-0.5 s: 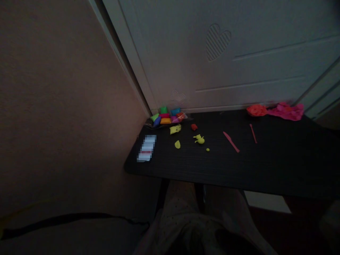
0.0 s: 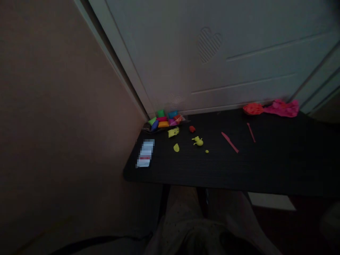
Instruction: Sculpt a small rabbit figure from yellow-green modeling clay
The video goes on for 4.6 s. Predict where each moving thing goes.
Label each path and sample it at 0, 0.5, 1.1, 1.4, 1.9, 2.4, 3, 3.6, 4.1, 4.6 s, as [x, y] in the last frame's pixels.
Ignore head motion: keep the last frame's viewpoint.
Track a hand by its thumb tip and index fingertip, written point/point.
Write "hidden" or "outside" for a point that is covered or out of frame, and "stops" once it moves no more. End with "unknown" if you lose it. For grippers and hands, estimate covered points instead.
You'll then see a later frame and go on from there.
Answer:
small yellow-green clay ball: [207, 152] [207, 152] [203, 152] [198, 153] [197, 152] [196, 150] [194, 149] stops

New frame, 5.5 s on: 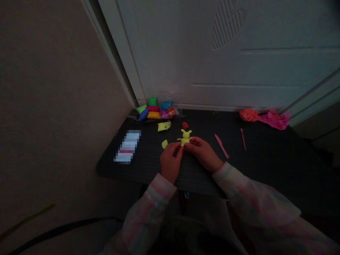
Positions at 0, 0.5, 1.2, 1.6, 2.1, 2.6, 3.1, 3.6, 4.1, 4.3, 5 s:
small yellow-green clay ball: [182, 145] [182, 148] [182, 146] [182, 147] [184, 148] [184, 148] [185, 148] [201, 133] [193, 139] stops
left hand: [182, 148]/[182, 145] [186, 150]/[183, 145] [183, 148]/[183, 145] [183, 148]/[183, 144] [184, 149]/[184, 146] [184, 148]/[183, 147] [184, 148]/[182, 145] [195, 145]/[187, 135] [190, 140]/[179, 129] stops
right hand: [185, 145]/[186, 142] [188, 142]/[190, 138] [193, 141]/[193, 142] [192, 143]/[192, 144] [194, 140]/[193, 142] [198, 137]/[196, 137] [186, 152]/[183, 149] [200, 134]/[200, 133] [194, 143]/[193, 140] stops

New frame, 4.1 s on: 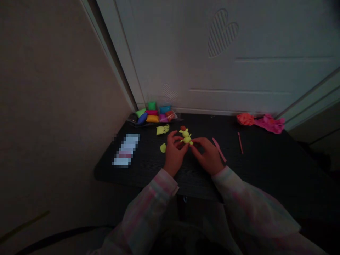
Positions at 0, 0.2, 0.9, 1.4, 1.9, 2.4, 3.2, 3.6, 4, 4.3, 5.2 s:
yellow-green clay rabbit figure: [186, 137] [187, 136] [188, 136] [187, 136] [187, 137] [184, 139] [183, 139] [184, 139] [183, 139] [183, 139] [187, 146]
small yellow-green clay ball: [191, 143] [191, 143] [190, 143] [191, 143] [191, 144] [189, 144] [190, 145] [190, 145] [190, 145] [190, 144] [187, 152]
left hand: [188, 144]/[177, 133] [189, 145]/[179, 133] [188, 143]/[179, 133] [190, 145]/[180, 134] [188, 143]/[180, 134] [187, 142]/[183, 138] [188, 142]/[182, 136] [188, 143]/[182, 136] [188, 143]/[181, 136] [188, 143]/[181, 135] [187, 152]/[187, 138]

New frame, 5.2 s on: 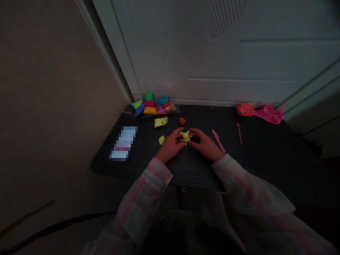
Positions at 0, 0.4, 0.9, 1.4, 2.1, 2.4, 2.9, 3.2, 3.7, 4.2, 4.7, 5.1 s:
left hand: [186, 143]/[185, 129] [178, 139]/[180, 128] [181, 138]/[181, 129] [188, 146]/[189, 145] [185, 143]/[187, 143] [185, 143]/[186, 143] [185, 143]/[186, 142] [186, 142]/[186, 143] [184, 143]/[185, 143] [179, 143]/[181, 142] [185, 144]/[183, 143] [185, 141]/[182, 137]

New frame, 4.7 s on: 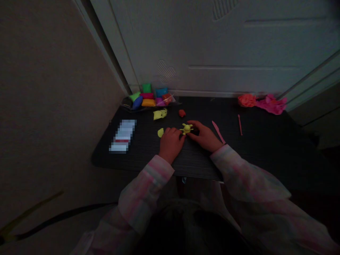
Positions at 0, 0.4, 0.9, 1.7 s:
left hand: [185, 136]/[182, 136] [185, 133]/[182, 130] [184, 133]/[183, 128] [185, 135]/[185, 132]

